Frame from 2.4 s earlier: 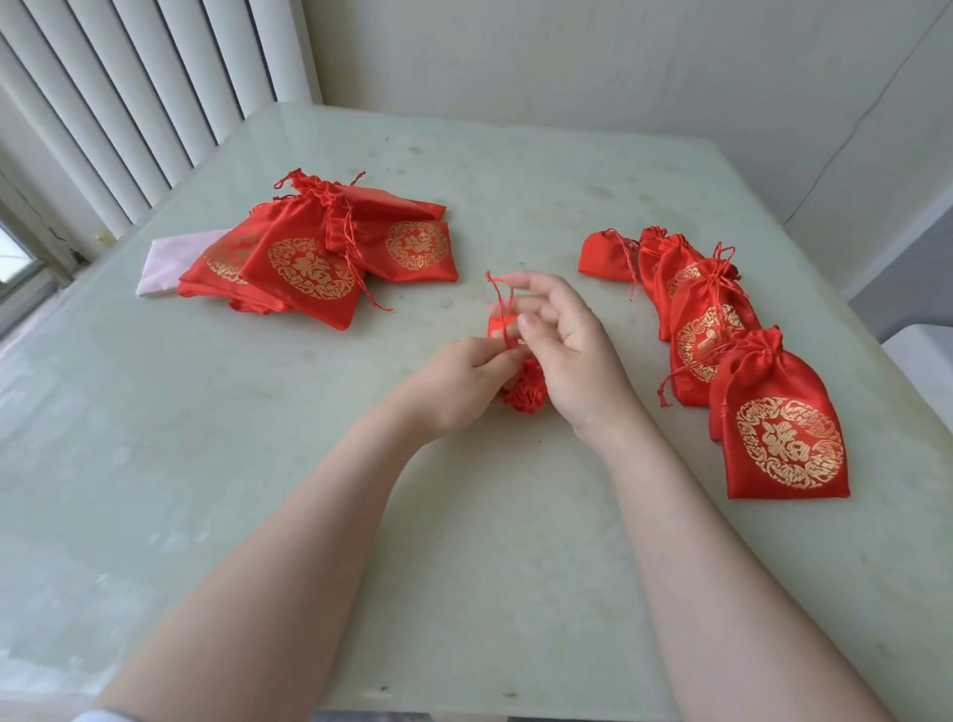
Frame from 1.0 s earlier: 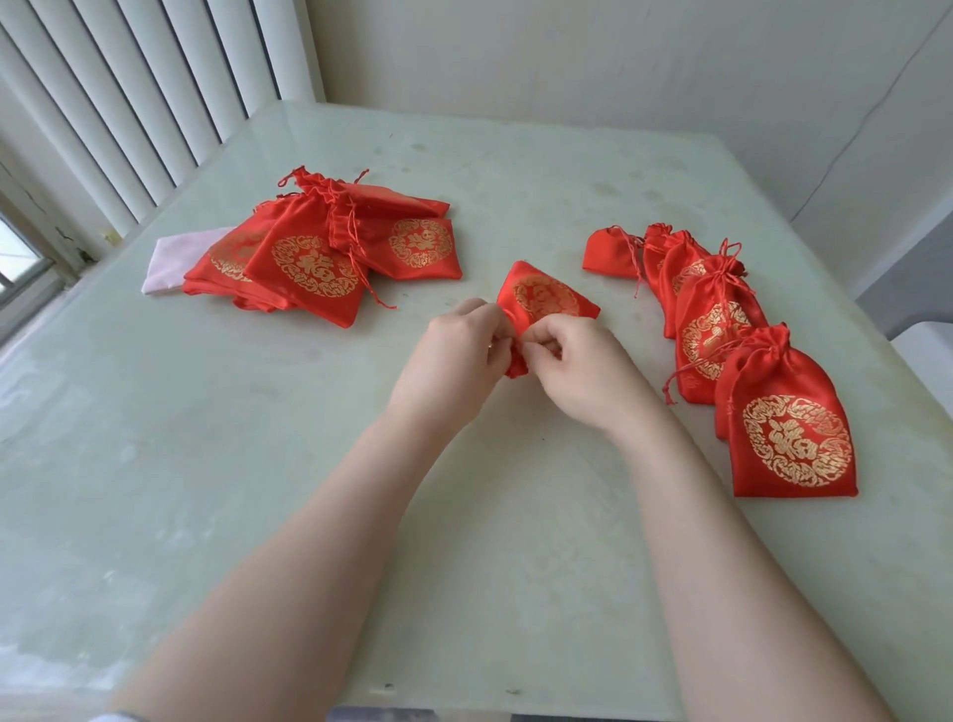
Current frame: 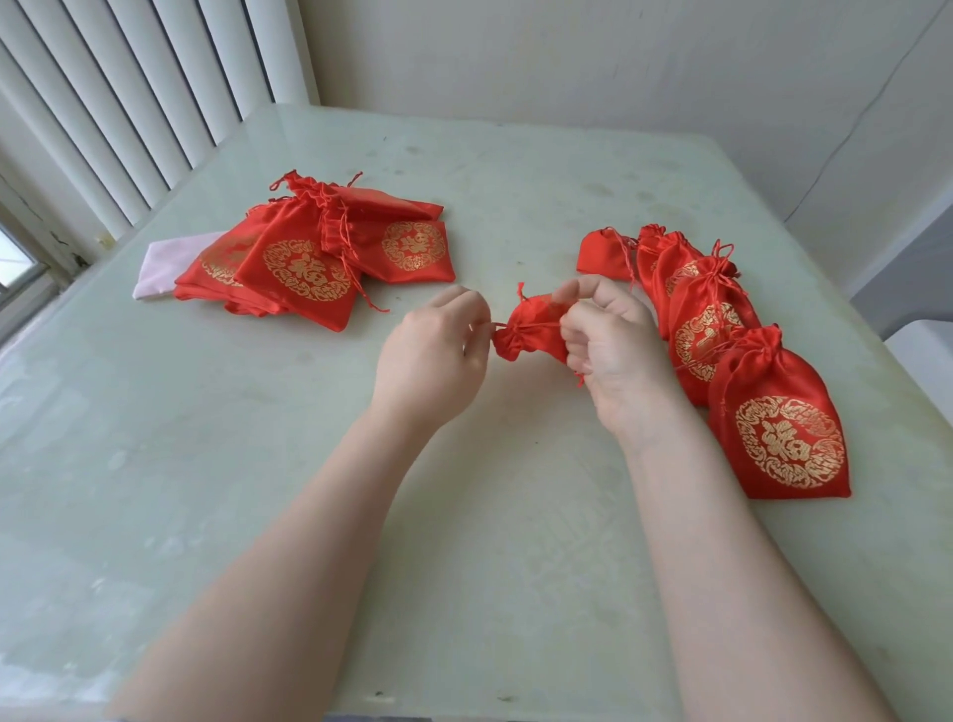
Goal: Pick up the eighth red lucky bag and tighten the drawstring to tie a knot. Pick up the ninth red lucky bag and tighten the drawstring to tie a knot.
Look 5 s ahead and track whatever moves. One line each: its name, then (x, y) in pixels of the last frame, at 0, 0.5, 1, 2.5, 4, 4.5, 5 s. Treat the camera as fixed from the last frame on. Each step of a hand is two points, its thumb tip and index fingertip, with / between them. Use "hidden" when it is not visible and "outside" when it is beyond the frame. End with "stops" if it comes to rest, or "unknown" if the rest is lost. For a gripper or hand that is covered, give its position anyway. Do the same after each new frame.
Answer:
red drawstring bag with gold emblem: (542, 327) (528, 323) (606, 284) (619, 266) stops
red drawstring bag with gold emblem: (304, 263) (304, 263) (304, 263) (283, 258) (447, 224) (520, 315) (535, 333)
left hand: (484, 321)/(483, 327) (465, 296)/(471, 316) (551, 261)/(578, 261) (352, 235)/(360, 220) (421, 227)/(410, 156) (521, 270)/(504, 256) (447, 237)/(453, 241)
right hand: (571, 327)/(562, 304) (545, 320)/(521, 300) (612, 249)/(609, 232) (451, 296)/(434, 293) (499, 218)/(496, 257) (553, 234)/(567, 290) (624, 245)/(583, 252)

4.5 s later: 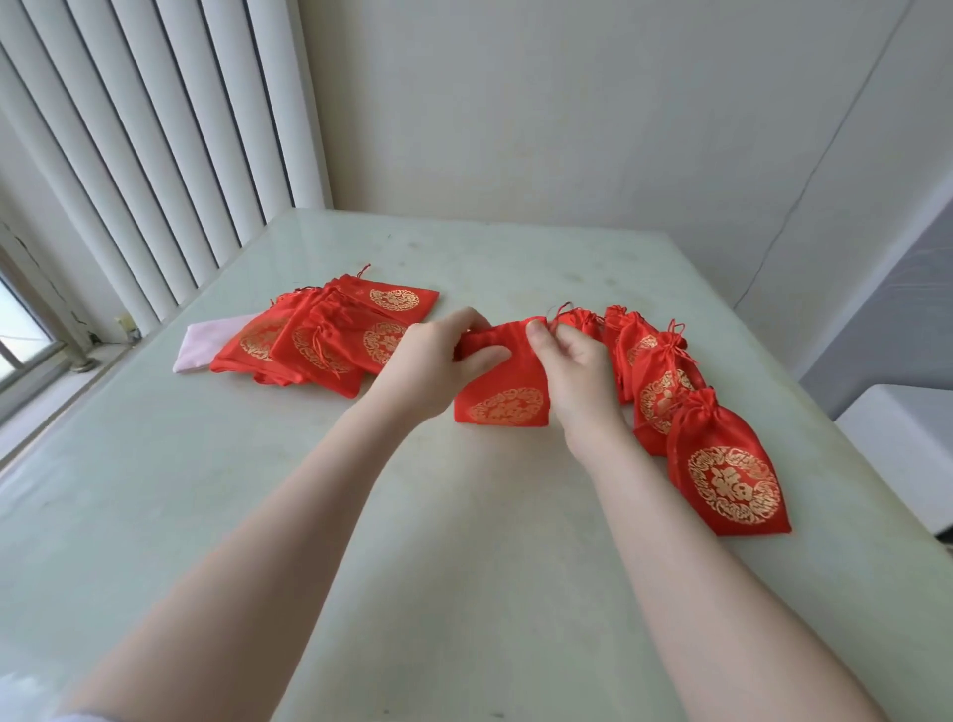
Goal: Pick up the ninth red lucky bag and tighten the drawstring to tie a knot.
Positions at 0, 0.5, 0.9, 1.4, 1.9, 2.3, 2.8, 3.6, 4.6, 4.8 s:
red drawstring bag with gold emblem: (503, 380) (516, 394) (519, 390) (511, 400) (533, 390) (516, 389) (496, 282) (486, 369) (493, 378) (493, 393)
left hand: (504, 345)/(491, 335) (446, 320)/(451, 323) (447, 362)/(474, 348) (488, 330)/(475, 340) (424, 311)/(407, 345) (391, 328)/(386, 353) (353, 240)/(378, 262) (488, 376)/(470, 349) (495, 404)/(497, 418) (511, 399)/(496, 429)
right hand: (529, 318)/(541, 360) (585, 325)/(553, 331) (596, 323)/(562, 337) (584, 322)/(550, 340) (632, 323)/(601, 333) (620, 341)/(601, 342) (589, 202)/(568, 212) (506, 359)/(494, 372) (518, 347)/(502, 353) (491, 354)/(476, 339)

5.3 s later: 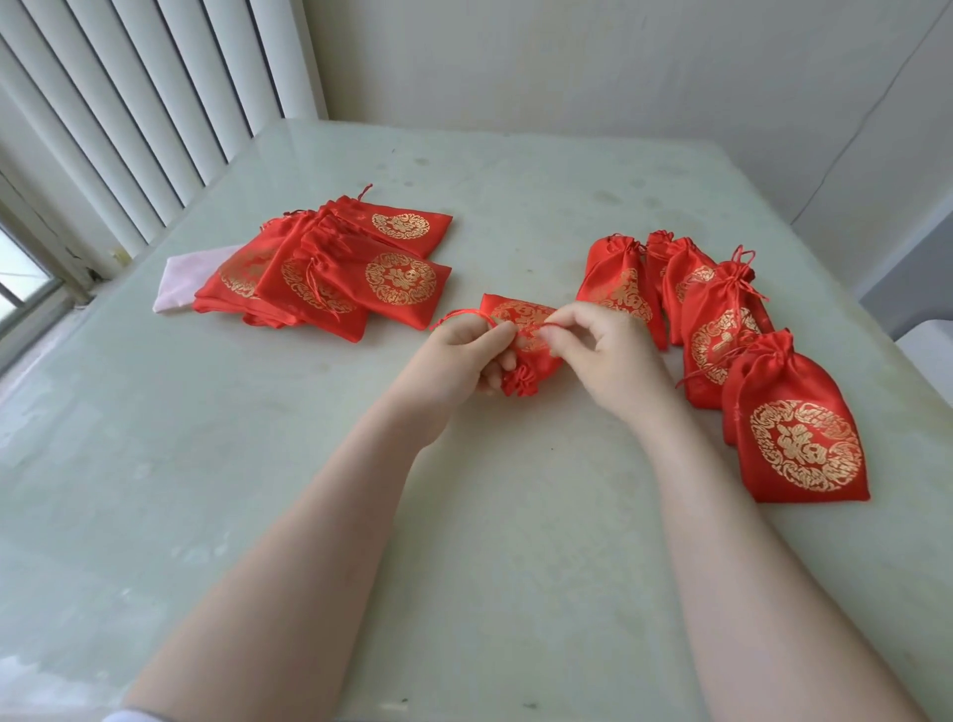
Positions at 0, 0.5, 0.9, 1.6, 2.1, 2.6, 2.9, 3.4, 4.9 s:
red drawstring bag with gold emblem: (520, 333) (516, 325) (514, 314) (508, 323) (524, 330) (528, 327) (539, 345) (540, 328) (529, 333)
left hand: (511, 326)/(517, 351) (508, 320)/(518, 331) (528, 350)/(531, 351) (500, 347)/(509, 344) (500, 346)/(509, 342) (511, 343)/(519, 341) (522, 346)/(525, 344) (491, 319)/(488, 351) (522, 329)/(529, 350)
right hand: (540, 329)/(538, 341) (543, 314)/(534, 336) (523, 365)/(519, 353) (507, 364)/(510, 359) (526, 347)/(518, 361) (518, 355)/(521, 353) (597, 311)/(598, 319) (615, 281)/(613, 306) (565, 308)/(556, 287)

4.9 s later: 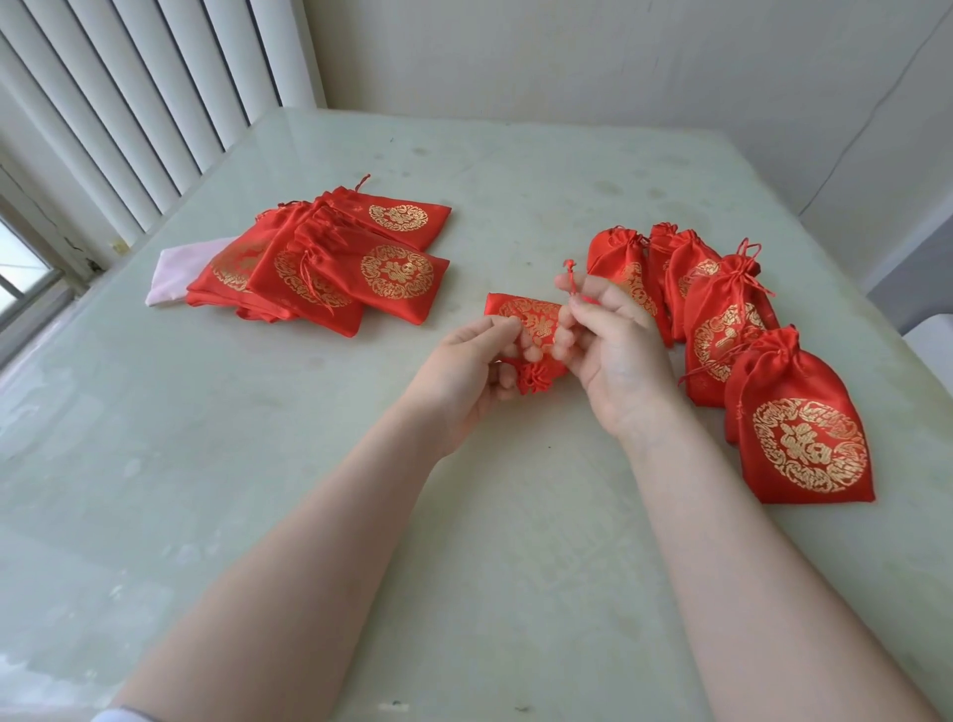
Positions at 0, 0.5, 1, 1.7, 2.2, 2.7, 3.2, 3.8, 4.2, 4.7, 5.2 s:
red drawstring bag with gold emblem: (527, 329) (512, 314) (514, 320) (523, 313) (510, 322) (523, 318) (569, 311) (577, 309) (553, 320) (538, 319) (560, 306)
left hand: (519, 325)/(526, 346) (532, 350)/(524, 373) (511, 333)/(515, 366) (508, 331)/(516, 364) (508, 328)/(515, 360) (516, 356)/(518, 364) (506, 337)/(515, 328) (526, 351)/(513, 350) (486, 332)/(477, 337) (488, 330)/(482, 336) (495, 283)/(509, 294)
right hand: (563, 303)/(555, 281) (521, 307)/(521, 301) (528, 342)/(523, 313) (536, 354)/(525, 342) (522, 342)/(514, 325) (530, 343)/(517, 344) (527, 344)/(527, 359) (528, 347)/(524, 356) (571, 342)/(571, 316) (571, 330)/(554, 325) (573, 296)/(551, 269)

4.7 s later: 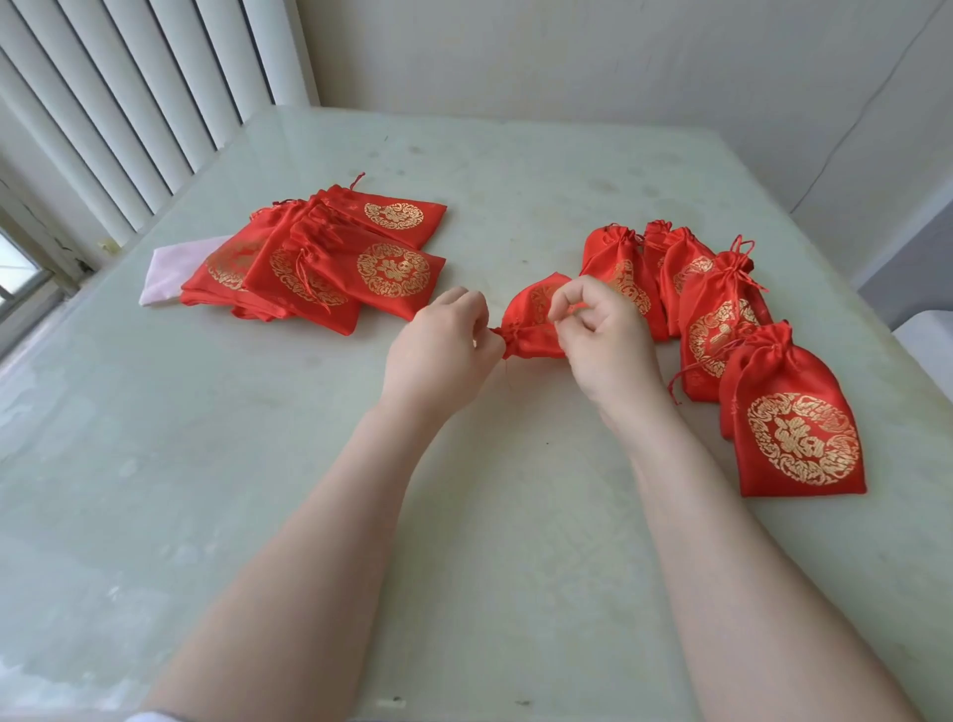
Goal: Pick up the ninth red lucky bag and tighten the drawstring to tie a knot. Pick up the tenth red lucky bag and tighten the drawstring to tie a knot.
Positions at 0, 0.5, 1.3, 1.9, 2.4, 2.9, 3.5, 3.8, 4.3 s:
red drawstring bag with gold emblem: (536, 316) (566, 306) (661, 310) (651, 340) stops
red drawstring bag with gold emblem: (384, 268) (384, 268) (384, 268) (383, 262) (441, 287) (546, 365) (534, 369) (506, 279) (505, 313)
left hand: (485, 328)/(480, 333) (493, 280)/(507, 291) (608, 326)/(611, 298) (406, 330)/(404, 294) (433, 309)/(441, 297) (532, 411)/(535, 408) (485, 317)/(493, 304) (462, 245)/(460, 241) (456, 295)/(437, 341)
right hand: (568, 327)/(551, 322) (571, 292)/(548, 266) (656, 252)/(642, 251) (475, 295)/(466, 300) (507, 272)/(513, 263) (545, 280)/(535, 323) (543, 280)/(543, 264) (558, 208)/(537, 206) (565, 284)/(561, 261)

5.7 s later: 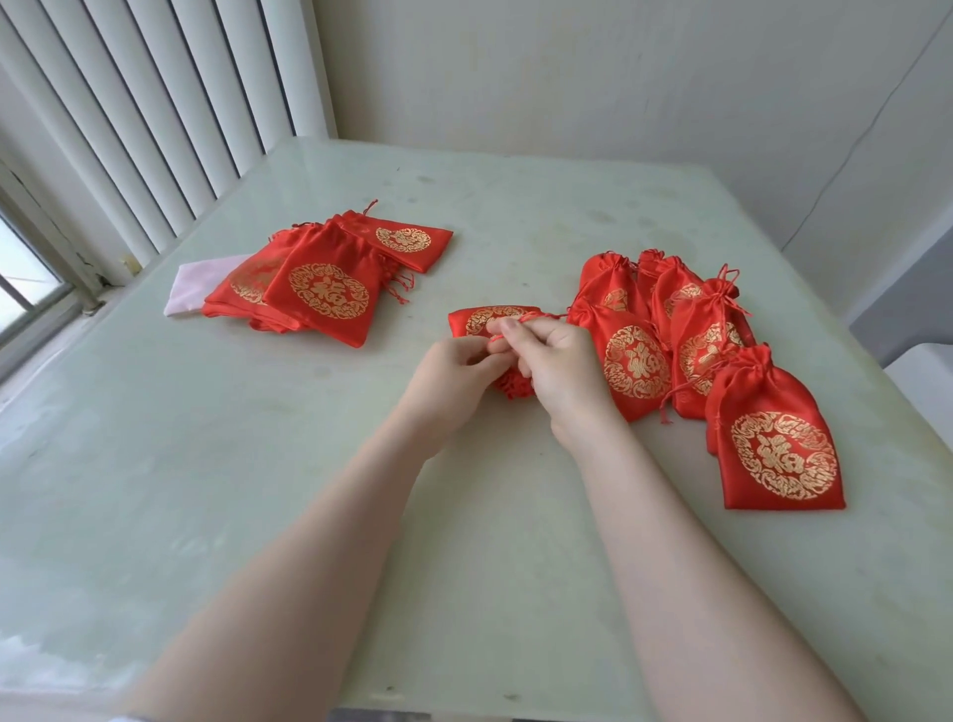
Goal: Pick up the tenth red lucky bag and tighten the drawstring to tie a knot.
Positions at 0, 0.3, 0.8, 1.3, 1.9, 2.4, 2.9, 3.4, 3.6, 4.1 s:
red drawstring bag with gold emblem: (488, 327) (497, 333) (498, 345) (489, 345) (490, 334) (501, 347) (492, 368) (504, 363) (498, 338) (499, 370)
left hand: (514, 349)/(511, 381) (481, 337)/(501, 363) (488, 361)/(497, 382) (500, 349)/(493, 395) (494, 346)/(502, 364) (500, 366)/(502, 372) (481, 349)/(481, 341) (477, 338)/(478, 352) (441, 314)/(439, 354) (479, 319)/(466, 365)
right hand: (505, 322)/(486, 332) (517, 325)/(502, 345) (541, 320)/(513, 310) (509, 335)/(495, 287) (500, 352)/(505, 387) (513, 364)/(508, 372) (494, 352)/(486, 331) (530, 330)/(530, 361) (589, 304)/(610, 327) (475, 367)/(470, 366)

